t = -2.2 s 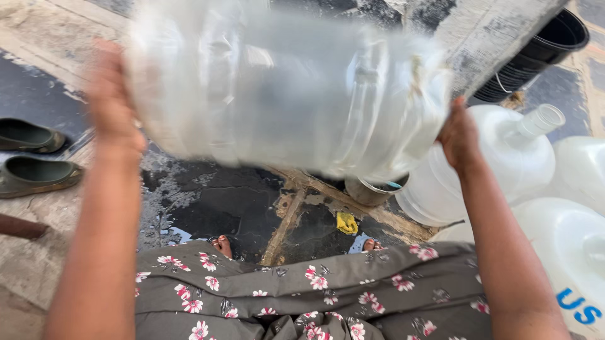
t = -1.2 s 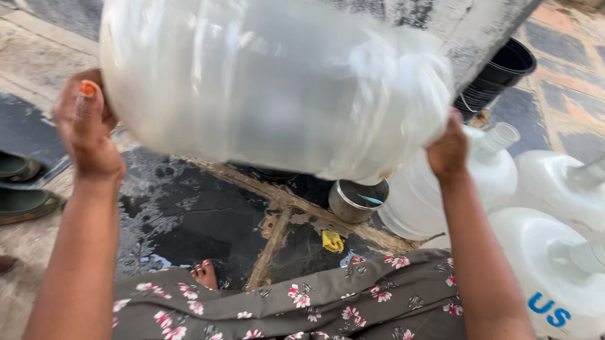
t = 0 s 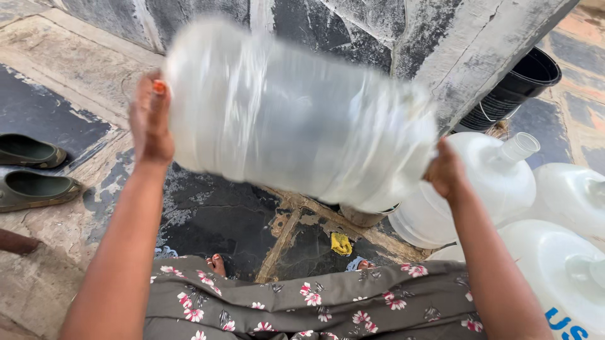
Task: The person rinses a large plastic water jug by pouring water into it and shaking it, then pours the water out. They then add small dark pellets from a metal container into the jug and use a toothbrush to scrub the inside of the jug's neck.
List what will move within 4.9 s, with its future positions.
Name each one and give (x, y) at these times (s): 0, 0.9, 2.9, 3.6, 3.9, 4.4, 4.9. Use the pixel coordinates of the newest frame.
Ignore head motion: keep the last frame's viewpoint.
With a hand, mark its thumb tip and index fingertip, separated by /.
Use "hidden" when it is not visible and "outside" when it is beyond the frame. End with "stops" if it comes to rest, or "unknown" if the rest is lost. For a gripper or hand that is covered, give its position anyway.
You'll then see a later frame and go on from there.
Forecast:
large translucent plastic water jug: (298, 115) (301, 136) (432, 104) (494, 87) (439, 100) (390, 100) (413, 89)
left hand: (161, 92)/(169, 74) (179, 99)/(184, 89) (446, 136)/outside (389, 182)/(378, 161) (388, 183)/(379, 165) (375, 180)/(366, 166) (400, 158)/(388, 140)
right hand: (442, 140)/(422, 140) (433, 148)/(417, 156) (325, 181)/(312, 170) (379, 173)/(372, 162) (387, 169)/(378, 157) (385, 165)/(376, 154) (389, 149)/(380, 139)

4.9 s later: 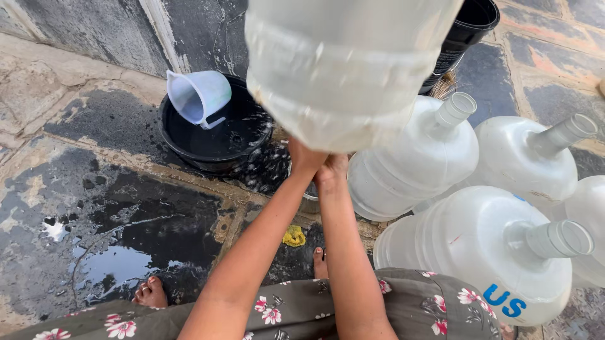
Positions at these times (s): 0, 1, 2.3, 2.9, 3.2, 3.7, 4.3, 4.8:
large translucent plastic water jug: (345, 61) (358, 63) (355, 45) (339, 14) (289, 40) (281, 33) (307, 42) (392, 80)
left hand: (340, 141)/(327, 123) (345, 155)/(336, 140) (333, 134)/(322, 123) (338, 104)/(329, 84) (309, 131)/(298, 121) (305, 118)/(288, 109) (304, 128)/(285, 116) (321, 168)/(312, 154)
right hand: (332, 130)/(322, 120) (350, 136)/(335, 125) (328, 142)/(320, 133) (355, 110)/(336, 93) (312, 113)/(300, 103) (294, 130)/(284, 122) (296, 124)/(287, 116) (315, 149)/(310, 141)

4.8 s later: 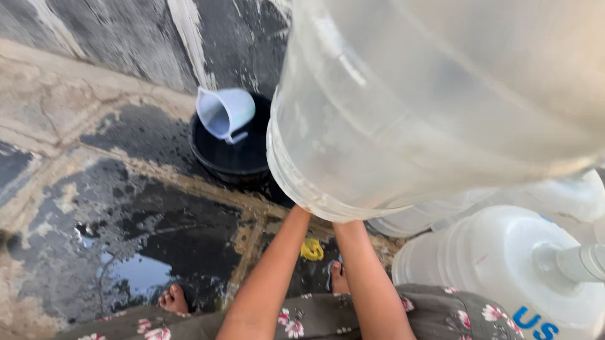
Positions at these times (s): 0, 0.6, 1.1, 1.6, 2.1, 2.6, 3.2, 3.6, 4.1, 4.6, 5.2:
large translucent plastic water jug: (416, 94) (361, 75) (385, 25) (310, 51) (315, 60) (318, 86) (380, 86) (398, 89) (397, 58) (375, 23) (396, 25)
left hand: (343, 178)/(334, 165) (326, 161)/(321, 144) (292, 155)/(315, 147) (297, 160)/(312, 152) (291, 174)/(303, 168) (293, 168)/(304, 166) (291, 169)/(307, 166) (316, 144)/(323, 138) (307, 167)/(329, 155) (306, 165)/(324, 153) (302, 176)/(315, 163)
right hand: (338, 160)/(333, 152) (333, 165)/(341, 152) (325, 111)/(332, 98) (297, 127)/(314, 102) (291, 159)/(304, 152) (298, 167)/(305, 164) (319, 158)/(326, 156) (354, 146)/(362, 142) (343, 151)/(350, 143) (335, 140)/(344, 126) (358, 151)/(352, 131)

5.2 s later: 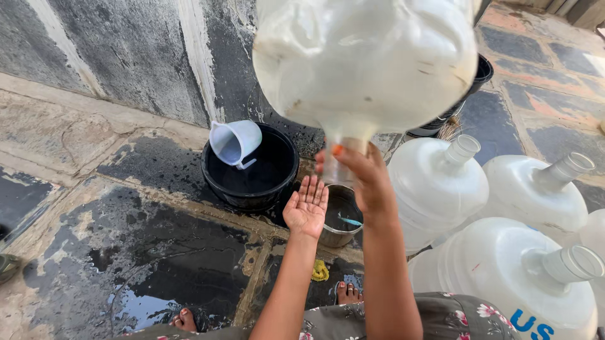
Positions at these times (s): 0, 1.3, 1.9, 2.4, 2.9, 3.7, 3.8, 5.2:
large translucent plastic water jug: (364, 57) (377, 90) (345, 80) (350, 100) (342, 123) (344, 119) (346, 116) (401, 83)
left hand: (296, 194)/(307, 181) (305, 193)/(316, 184) (307, 184)/(322, 175) (304, 180)/(317, 175) (325, 178)/(328, 178) (322, 168)/(328, 169) (321, 165)/(327, 164) (319, 159)/(336, 154)
right hand: (342, 162)/(336, 146) (313, 184)/(320, 176) (311, 161)/(320, 146) (314, 168)/(321, 157) (338, 171)/(343, 159) (343, 151)/(349, 140) (341, 151)/(351, 139) (370, 129)/(373, 123)

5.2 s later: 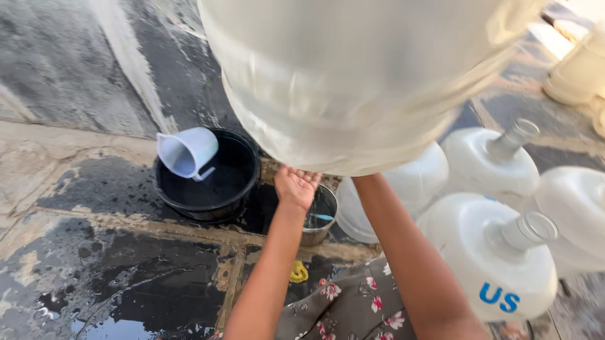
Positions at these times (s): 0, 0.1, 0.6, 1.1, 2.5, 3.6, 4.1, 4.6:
large translucent plastic water jug: (354, 71) (361, 62) (339, 61) (254, 77) (282, 100) (239, 169) (237, 122) (116, 115)
left hand: (283, 160)/(301, 151) (284, 164)/(301, 154) (261, 163)/(278, 151) (252, 167)/(266, 154) (12, 160)/(69, 134) unknown
right hand: (330, 122)/(333, 115) (322, 127)/(324, 120) (292, 138)/(296, 130) (265, 165)/(272, 155) (266, 173)/(266, 153) (245, 188)/(243, 167) (245, 179)/(254, 146) (237, 208)/(234, 168)

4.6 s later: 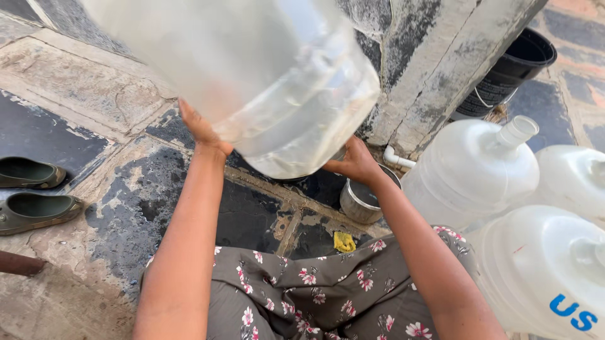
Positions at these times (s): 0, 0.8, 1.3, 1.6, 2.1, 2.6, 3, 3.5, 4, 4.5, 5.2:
large translucent plastic water jug: (255, 66) (360, 84) (364, 79) (384, 76) (311, 67) (341, 93) (348, 82) (320, 82) (384, 80) (300, 91) (434, 2)
left hand: (178, 95)/(202, 75) (192, 73)/(224, 55) (191, 73)/(248, 53) (197, 62)/(228, 48) (223, 57)/(241, 39) (223, 56)/(231, 28) (201, 67)/(252, 41) (197, 79)/(228, 70) (215, 68)/(262, 54) (187, 75)/(218, 59) (299, 114)/(323, 126)
right hand: (323, 166)/(328, 132) (330, 165)/(326, 148) (345, 136)/(353, 122) (343, 146)/(344, 134) (325, 142)/(335, 125) (350, 134)/(359, 118) (338, 134)/(354, 120) (326, 151)/(344, 127) (337, 134)/(346, 121) (329, 155)/(332, 144) (350, 111)/(353, 103)

